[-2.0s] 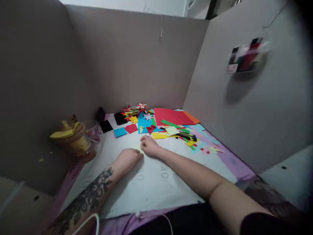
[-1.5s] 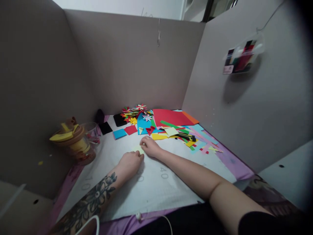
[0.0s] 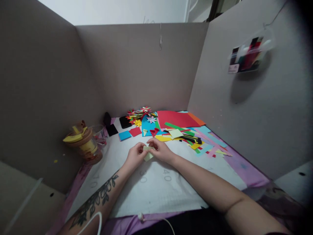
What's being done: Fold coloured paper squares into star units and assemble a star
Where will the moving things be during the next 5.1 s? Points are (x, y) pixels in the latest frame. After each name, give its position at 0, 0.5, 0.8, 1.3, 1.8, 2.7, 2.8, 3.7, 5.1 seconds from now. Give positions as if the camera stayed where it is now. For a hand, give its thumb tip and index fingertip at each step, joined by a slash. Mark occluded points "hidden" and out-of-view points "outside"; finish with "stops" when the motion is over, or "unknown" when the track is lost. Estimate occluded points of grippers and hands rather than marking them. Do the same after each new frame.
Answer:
pale yellow-green paper square: (148, 153) (148, 144) (148, 144) (146, 148) (146, 156) stops
left hand: (148, 150)/(148, 150) (148, 149)/(146, 149) (145, 148)/(143, 145) (145, 150)/(144, 149) (141, 164)/(148, 163) (142, 167)/(147, 168) (141, 166)/(147, 164) (144, 166)/(149, 166) (136, 165)/(138, 168)
right hand: (151, 150)/(147, 145) (150, 146)/(150, 140) (154, 146)/(153, 136) (149, 149)/(148, 150) (150, 156)/(148, 159) (148, 152)/(147, 153) (148, 152)/(148, 153) (147, 151)/(147, 153) (153, 157)/(147, 159)

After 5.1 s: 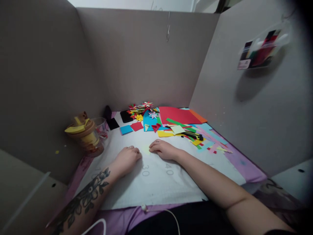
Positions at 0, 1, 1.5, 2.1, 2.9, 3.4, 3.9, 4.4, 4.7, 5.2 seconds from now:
pale yellow-green paper square: (147, 149) (145, 151) (135, 157) (135, 152) (137, 151) (138, 153) (138, 154) (139, 153) (138, 151) (135, 150)
left hand: (138, 158)/(139, 161) (142, 153)/(142, 156) (133, 156)/(132, 159) (132, 152)/(133, 155) (134, 151)/(135, 153) (136, 149)/(136, 151) (136, 149)/(136, 151) (136, 148)/(136, 150) (135, 148)/(135, 146) (132, 146)/(136, 145)
right hand: (155, 151)/(149, 153) (151, 153)/(145, 155) (144, 162)/(138, 161) (143, 156)/(137, 156) (144, 158)/(139, 159) (145, 160)/(141, 162) (144, 159)/(138, 160) (144, 159)/(139, 161) (144, 160)/(139, 162) (143, 161)/(141, 163)

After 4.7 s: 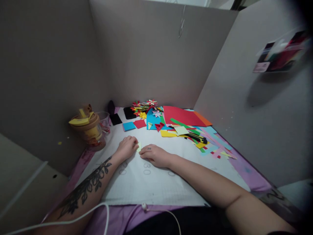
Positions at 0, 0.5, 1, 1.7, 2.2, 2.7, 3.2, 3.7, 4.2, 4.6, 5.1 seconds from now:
pale yellow-green paper square: (139, 149) (137, 147) (139, 151) (140, 149) (151, 134) (151, 137) (152, 137) (152, 139) (154, 141) (153, 142) (152, 138)
left hand: (137, 145)/(137, 144) (134, 143)/(138, 143) (136, 156)/(141, 145) (137, 153)/(140, 149) (152, 136)/(150, 131) (150, 139)/(149, 134) (151, 139)/(150, 131) (153, 142)/(153, 140) (147, 139)/(152, 141) (146, 139)/(152, 141) (151, 139)/(151, 137)
right hand: (145, 158)/(141, 160) (145, 159)/(142, 161) (144, 164)/(143, 163) (149, 154)/(148, 154) (156, 138)/(155, 135) (158, 138)/(159, 141) (155, 142)/(156, 137) (157, 142)/(154, 140) (159, 140)/(155, 139) (158, 142)/(155, 139) (157, 139)/(157, 140)

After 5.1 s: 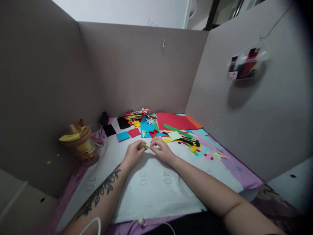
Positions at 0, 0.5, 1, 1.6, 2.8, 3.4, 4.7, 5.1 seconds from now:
pale yellow-green paper square: (146, 147) (145, 146) (145, 146) (145, 146) (151, 144) stops

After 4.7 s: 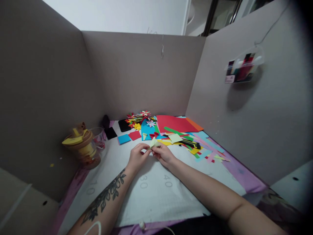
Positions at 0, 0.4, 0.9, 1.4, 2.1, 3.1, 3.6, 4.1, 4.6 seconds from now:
pale yellow-green paper square: (153, 144) (153, 145) (155, 145) (156, 144) (155, 144) (152, 148) (152, 150) (151, 150) (149, 153)
right hand: (152, 148)/(153, 147) (152, 149)/(154, 147) (151, 149)/(153, 148) (152, 147)/(155, 148) (152, 147)/(154, 149) (151, 149)/(154, 151) (153, 150)/(154, 149) (153, 151)/(153, 149) (153, 152)/(151, 154)

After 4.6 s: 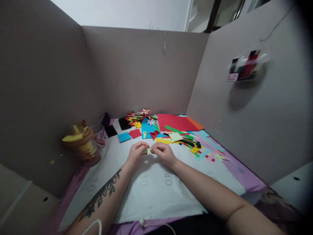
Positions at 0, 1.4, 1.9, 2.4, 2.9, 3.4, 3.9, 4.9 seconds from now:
left hand: (147, 148)/(148, 148) (147, 144)/(145, 142) (149, 148)/(148, 148) (149, 146)/(145, 143) (145, 145)/(142, 143) (149, 149)/(149, 146) stops
right hand: (153, 150)/(151, 152) (154, 148)/(154, 150) (152, 149)/(152, 152) (153, 150)/(154, 153) (152, 149)/(153, 151) (153, 148)/(154, 151) (154, 148)/(154, 150) (155, 148)/(151, 145)

